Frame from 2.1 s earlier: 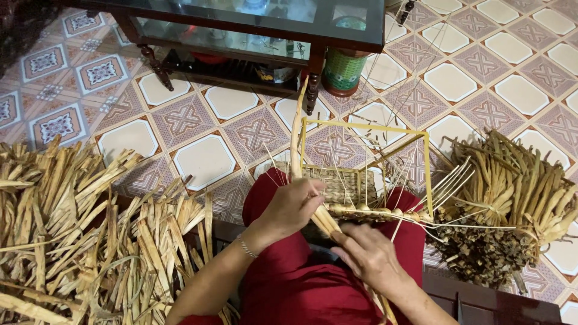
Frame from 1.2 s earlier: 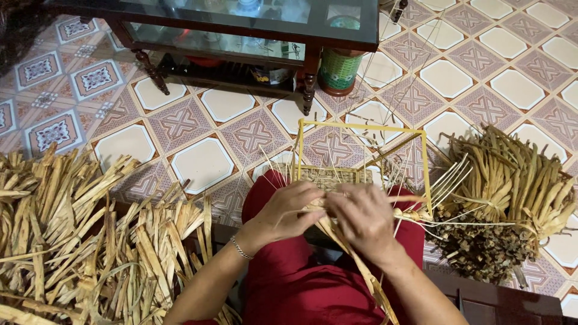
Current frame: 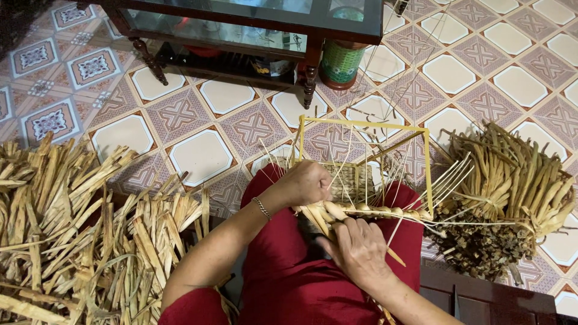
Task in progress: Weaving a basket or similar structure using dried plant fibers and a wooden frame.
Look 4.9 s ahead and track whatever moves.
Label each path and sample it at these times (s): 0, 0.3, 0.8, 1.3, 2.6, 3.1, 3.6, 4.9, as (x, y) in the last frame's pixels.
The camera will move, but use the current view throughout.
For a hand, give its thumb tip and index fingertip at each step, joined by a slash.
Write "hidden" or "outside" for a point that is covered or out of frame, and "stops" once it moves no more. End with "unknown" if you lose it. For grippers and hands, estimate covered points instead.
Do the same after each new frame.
left hand: (330, 196)/(314, 195) (330, 200)/(312, 197) (324, 180)/(310, 172) (336, 196)/(333, 191) (339, 197)/(332, 195) (337, 202)/(332, 209) (343, 203)/(333, 209) (338, 191)/(329, 193)
right hand: (319, 239)/(340, 231) (339, 232)/(341, 229) (356, 202)/(364, 200) (403, 186)/(381, 185) (366, 211)/(371, 201) (349, 205)/(355, 209) (411, 210)/(403, 205) (351, 220)/(355, 224)

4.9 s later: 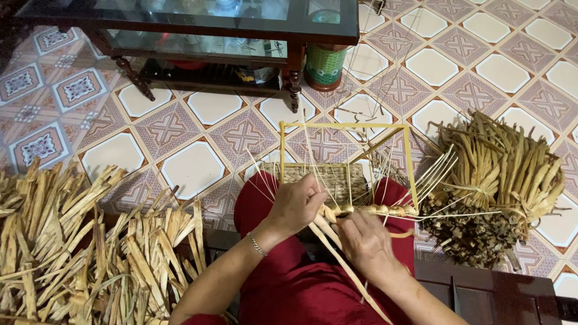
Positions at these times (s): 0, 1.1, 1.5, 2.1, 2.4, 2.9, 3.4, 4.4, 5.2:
left hand: (324, 194)/(316, 197) (295, 192)/(301, 198) (288, 179)/(296, 190) (285, 193)/(291, 181) (300, 205)/(299, 206) (294, 197)/(285, 193) (326, 202)/(319, 206) (319, 201)/(312, 206) (328, 200)/(327, 201)
right hand: (339, 222)/(344, 226) (335, 207)/(334, 206) (334, 210)/(335, 210) (333, 210)/(328, 204) (326, 204)/(328, 206) (329, 191)/(327, 188) (332, 203)/(341, 200) (343, 237)/(347, 240) (359, 242)/(356, 228)

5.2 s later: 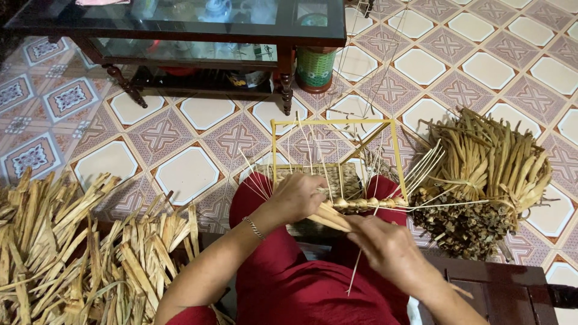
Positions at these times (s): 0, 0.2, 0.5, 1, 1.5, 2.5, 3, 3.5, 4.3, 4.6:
left hand: (322, 195)/(321, 197) (316, 203)/(332, 192) (326, 213)/(322, 209) (329, 197)/(333, 191) (327, 212)/(326, 210) (330, 191)/(321, 190) (330, 191)/(320, 189) (352, 196)/(346, 185) (333, 180)/(335, 183) (331, 190)/(329, 201)
right hand: (352, 235)/(349, 221) (368, 208)/(365, 200) (358, 188)/(358, 185) (360, 195)/(362, 197) (345, 199)/(348, 188) (341, 225)/(356, 212) (358, 184)/(355, 183) (353, 187)/(357, 187) (357, 184)/(354, 181) (340, 178)/(337, 160)

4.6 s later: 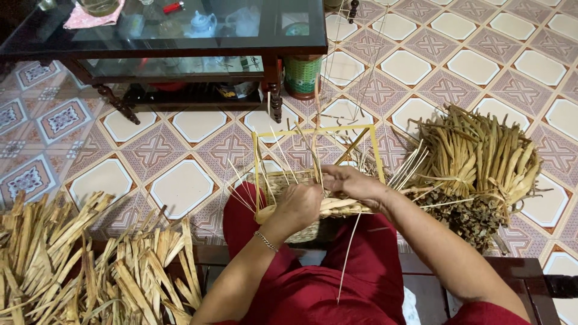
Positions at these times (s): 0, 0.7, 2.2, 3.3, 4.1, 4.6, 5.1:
woven basket with yellow frame: (315, 186) (316, 185) (312, 180) (310, 179) stops
left hand: (315, 196)/(314, 207) (323, 209)/(320, 194) (331, 203)/(329, 197) (346, 217)/(336, 201) (343, 205)/(343, 202) (335, 203)/(333, 206) (329, 206)/(326, 208)
right hand: (323, 183)/(320, 166) (343, 222)/(342, 217) (369, 211)/(372, 202) (353, 193)/(358, 196) (355, 207)/(357, 198) (365, 213)/(366, 211) (371, 209)/(371, 206)

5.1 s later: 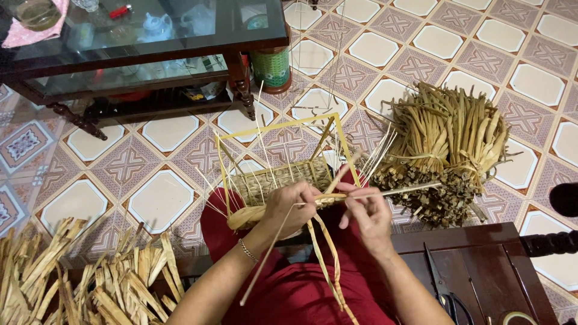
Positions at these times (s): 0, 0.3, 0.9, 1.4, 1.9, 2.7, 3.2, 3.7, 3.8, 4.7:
left hand: (310, 202)/(308, 204) (312, 198)/(314, 192) (320, 200)/(316, 198) (324, 188)/(313, 188) (324, 187)/(313, 185) (314, 198)/(315, 201) (332, 196)/(333, 194) (330, 197)/(327, 198) (328, 192)/(326, 197) (310, 166)/(308, 149)
right hand: (352, 200)/(352, 197) (357, 186)/(357, 184) (334, 198)/(337, 197) (331, 211)/(331, 214) (326, 224)/(325, 224) (325, 203)/(324, 194) (333, 207)/(333, 203) (339, 199)/(344, 182) (340, 197)/(342, 189) (342, 212)/(323, 195)

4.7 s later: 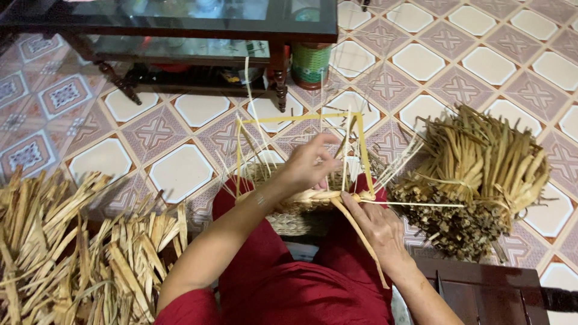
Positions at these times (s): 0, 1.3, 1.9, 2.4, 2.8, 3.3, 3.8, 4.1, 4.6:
dried plant fiber strand: hidden (179, 247) (302, 233) (340, 213) (370, 198) (406, 205) (412, 226) (390, 201) (376, 207)
left hand: (338, 162)/(337, 145) (184, 239)/(179, 244) (269, 259)/(261, 253) (289, 242)/(279, 221) (336, 203)/(340, 196) (345, 208)/(339, 206) (344, 181)/(343, 172) (351, 190)/(354, 189) (348, 190)/(350, 192)
right hand: (361, 214)/(346, 193) (365, 211)/(360, 195) (336, 217)/(326, 216) (467, 201)/(455, 200) (375, 207)/(376, 205) (343, 196)/(353, 197) (352, 227)/(355, 205) (367, 198)/(367, 195) (366, 201)/(369, 188)

